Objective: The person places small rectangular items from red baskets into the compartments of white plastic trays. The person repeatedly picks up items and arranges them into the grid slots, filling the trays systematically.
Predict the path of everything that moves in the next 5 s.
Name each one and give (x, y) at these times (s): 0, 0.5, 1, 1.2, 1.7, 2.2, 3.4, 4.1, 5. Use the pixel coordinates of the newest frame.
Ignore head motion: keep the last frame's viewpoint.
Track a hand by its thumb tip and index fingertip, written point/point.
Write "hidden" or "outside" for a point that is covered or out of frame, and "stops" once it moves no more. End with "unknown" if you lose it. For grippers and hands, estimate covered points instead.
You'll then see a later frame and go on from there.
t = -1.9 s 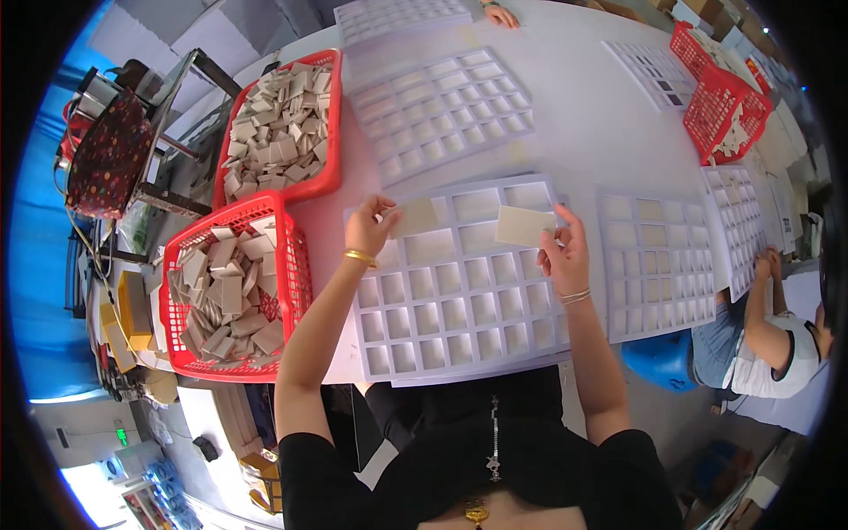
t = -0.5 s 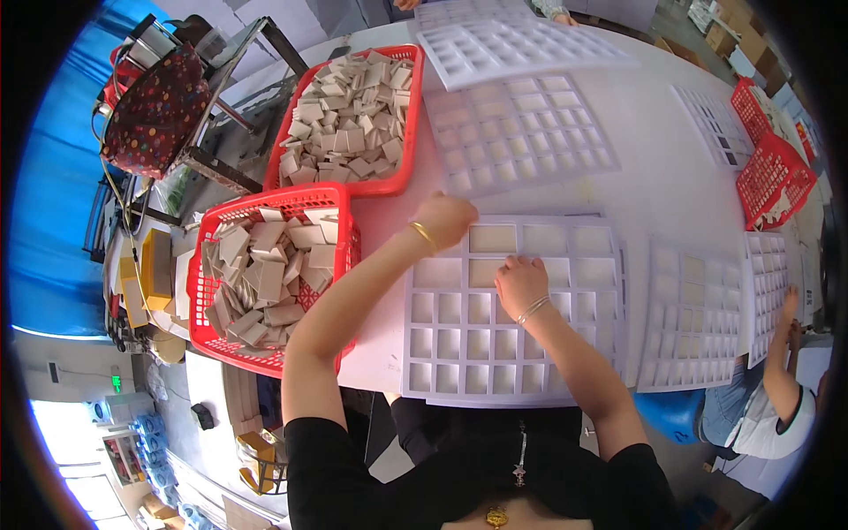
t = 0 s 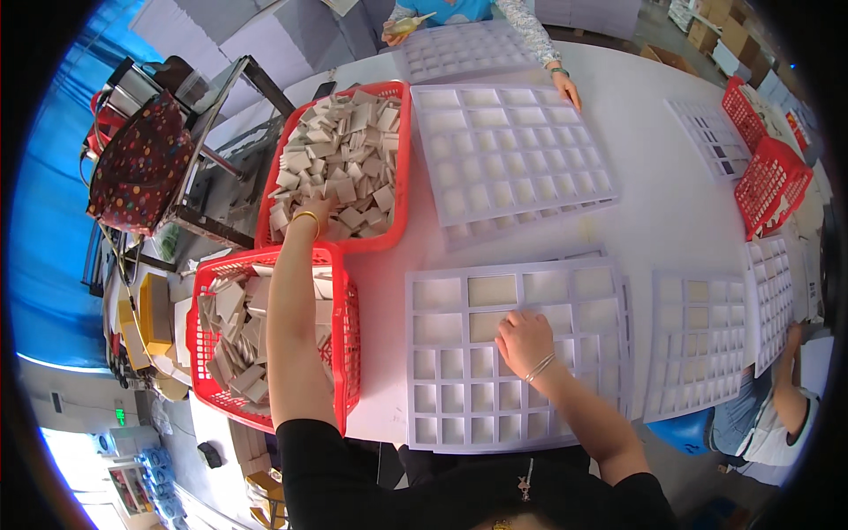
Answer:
handful of small beige tiles: hidden hidden hidden hidden (337, 208) (303, 193) (420, 361) (442, 369) (478, 388)
left hand: (320, 225)/(331, 205) (321, 217)/(330, 204) (322, 191)/(321, 190) (343, 224)/(335, 221) (343, 214)/(327, 207) (308, 181)/(315, 182) (397, 355)/(413, 346) (439, 362)/(444, 349) (472, 377)/(479, 367)
right hand: (500, 339)/(505, 332) (502, 341)/(506, 332) (501, 342)/(505, 331) (499, 343)/(504, 331) (499, 340)/(506, 331) (496, 332)/(499, 317) (483, 349)/(484, 341) (517, 345)/(518, 336) (488, 394)/(488, 380)

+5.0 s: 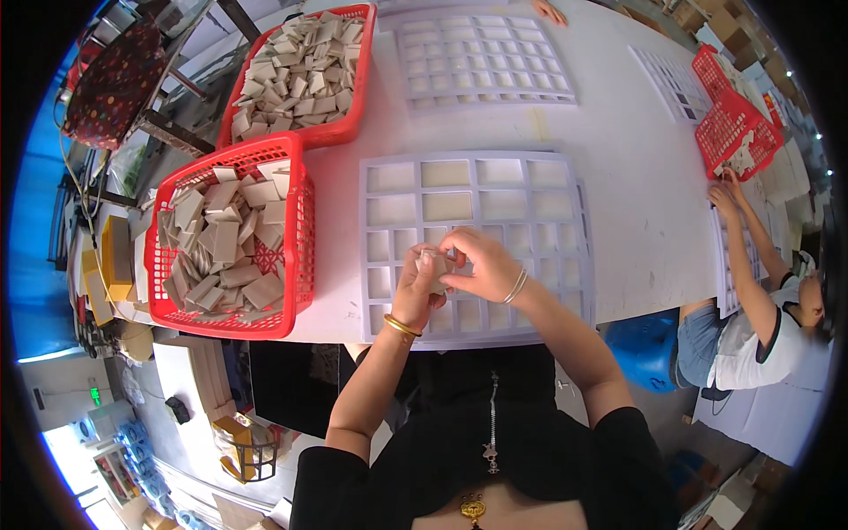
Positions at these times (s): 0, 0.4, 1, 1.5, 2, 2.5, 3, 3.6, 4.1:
white plastic compartment tray: (472, 246) (472, 246) (472, 246) (472, 246) (472, 246) (473, 247) (541, 233) (671, 260) (671, 260)
large beige rectangular card: (445, 172) (445, 172) (445, 172) (445, 172) (445, 172) (445, 172) (531, 150) (670, 207) (670, 207)
large beige rectangular card: (447, 205) (447, 205) (447, 205) (447, 205) (447, 205) (447, 205) (530, 188) (671, 230) (671, 230)
handful of small beige tiles: (435, 266) (413, 252) (413, 269) hidden hidden hidden hidden hidden hidden
small beige tile: (435, 237) (435, 237) (435, 237) (435, 237) (435, 237) (435, 237) (515, 229) (668, 254) hidden
small beige tile: (464, 239) (464, 239) (464, 239) (464, 239) (464, 239) (464, 239) (543, 231) (682, 255) hidden
small beige tile: hidden (467, 272) (465, 279) (464, 278) (463, 278) (463, 278) (540, 271) (683, 277) hidden
small beige tile: hidden hidden hidden (440, 280) (435, 279) (435, 280) (512, 271) (669, 277) hidden
small beige tile: hidden hidden hidden hidden hidden hidden hidden (558, 256) (440, 244)
left hand: (428, 252)/(435, 249) (407, 252)/(406, 248) (420, 272)/(415, 267) (360, 275)/(363, 272) (366, 270)/(356, 260) (364, 271)/(353, 262) (432, 266)/(422, 246) (564, 250)/(557, 233) (382, 280)/(355, 258)
right hand: (445, 272)/(445, 255) (480, 267)/(481, 258) (472, 272)/(468, 265) (446, 274)/(442, 266) (447, 287)/(443, 278) (570, 274)/(584, 260) (643, 265)/(644, 261) (615, 264)/(622, 240) (452, 237)/(451, 229)

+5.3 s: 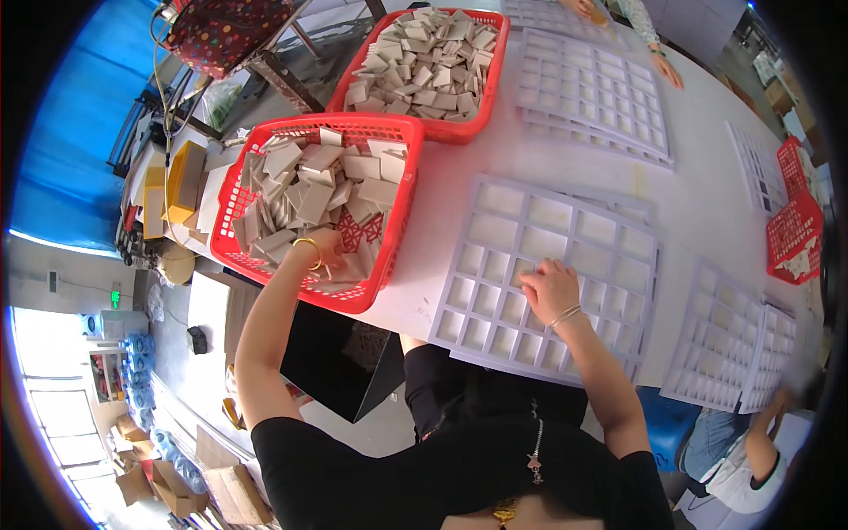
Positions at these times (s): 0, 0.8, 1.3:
large beige rectangular card: hidden (361, 245) (371, 210)
large beige rectangular card: hidden (349, 262) (232, 285)
left hand: (345, 267)/(341, 250) (346, 255)/(337, 237) (250, 285)/(257, 289)
right hand: (529, 289)/(525, 285) (376, 262)/(384, 246) (378, 233)/(383, 217)

